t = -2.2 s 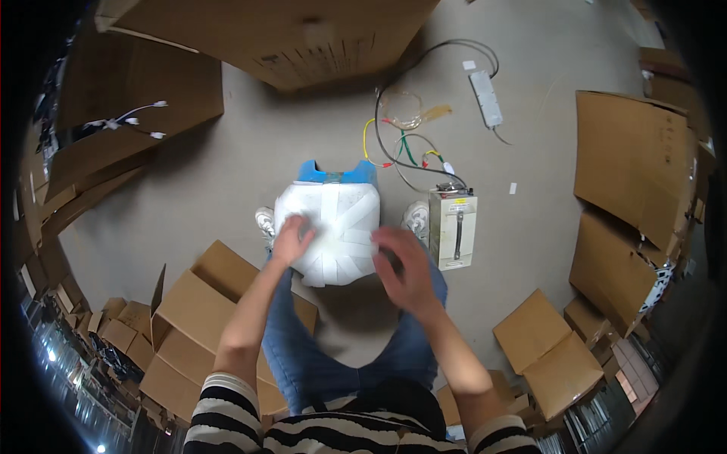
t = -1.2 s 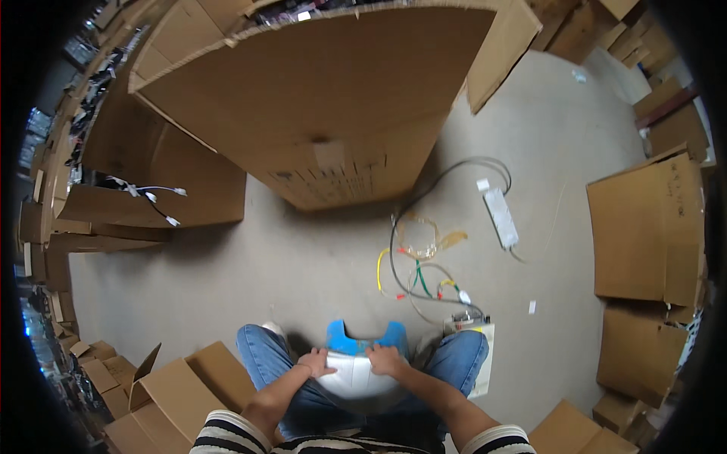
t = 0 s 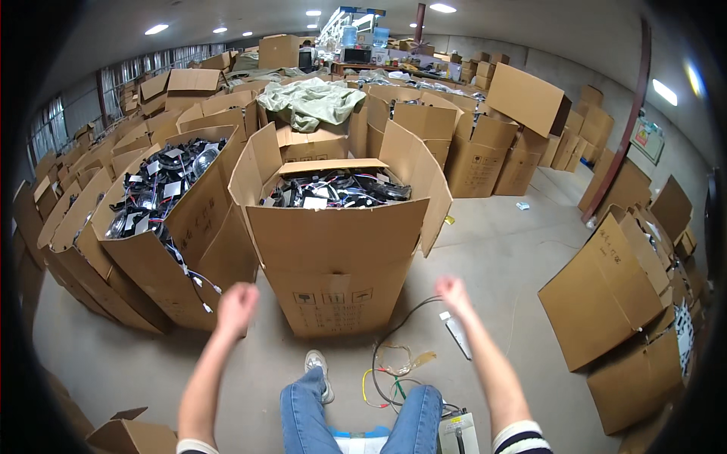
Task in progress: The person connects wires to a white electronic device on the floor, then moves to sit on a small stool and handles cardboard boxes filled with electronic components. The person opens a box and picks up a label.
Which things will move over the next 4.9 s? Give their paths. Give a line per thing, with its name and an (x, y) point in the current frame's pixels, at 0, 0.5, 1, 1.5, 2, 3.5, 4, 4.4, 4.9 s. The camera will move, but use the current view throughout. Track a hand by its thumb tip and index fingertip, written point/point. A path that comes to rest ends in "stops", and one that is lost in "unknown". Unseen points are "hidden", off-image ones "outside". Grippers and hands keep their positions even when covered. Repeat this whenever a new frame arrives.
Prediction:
left hand: (254, 295)/(250, 299) (237, 177)/(224, 196) (241, 196)/(237, 199) (245, 200)/(243, 205) (244, 199)/(242, 203) (236, 196)/(233, 201) stops
right hand: (431, 285)/(431, 289) (434, 182)/(441, 193) (429, 195)/(433, 195) (432, 200)/(433, 201) (431, 197)/(432, 198) (423, 194)/(422, 197) stops

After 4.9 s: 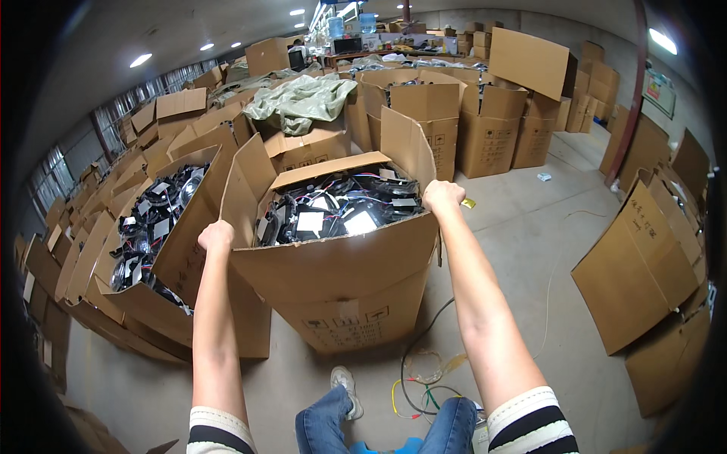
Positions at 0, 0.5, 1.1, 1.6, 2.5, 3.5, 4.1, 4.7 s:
large cardboard box of headlights: (336, 241) (333, 242) (335, 243) (333, 264) (352, 331) (372, 388) (372, 395) (367, 364)
left hand: (223, 227)/(222, 232) (223, 227)/(222, 231) (228, 232)/(225, 233) (227, 255)/(225, 258) (234, 379)/(230, 385) outside outside outside
right hand: (433, 196)/(435, 196) (434, 194)/(436, 196) (444, 201)/(446, 198) (452, 223)/(462, 223) (497, 345)/(502, 347) (516, 427)/(514, 423) (517, 430)/(515, 426) (412, 444)/(415, 426)

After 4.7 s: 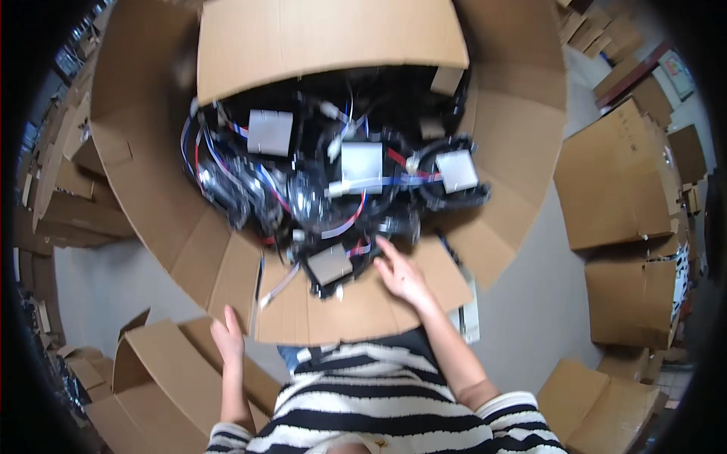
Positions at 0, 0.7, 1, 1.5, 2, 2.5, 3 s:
strip of white printed labels: (392, 248) (414, 252) (467, 239) (516, 253) (538, 242) (461, 226) (463, 233)
left hand: (227, 305)/(232, 323) (225, 309)/(230, 319) (222, 306)/(226, 321) (219, 306)/(222, 315) (217, 305)/(222, 320) (215, 304)/(220, 321) (205, 299)/(210, 309)
right hand: (380, 263)/(383, 242) (438, 275)/(429, 271) (501, 277)/(489, 268) (588, 301)/(561, 288) (595, 318)/(598, 294) (447, 251)/(449, 241) (434, 245)/(438, 243)

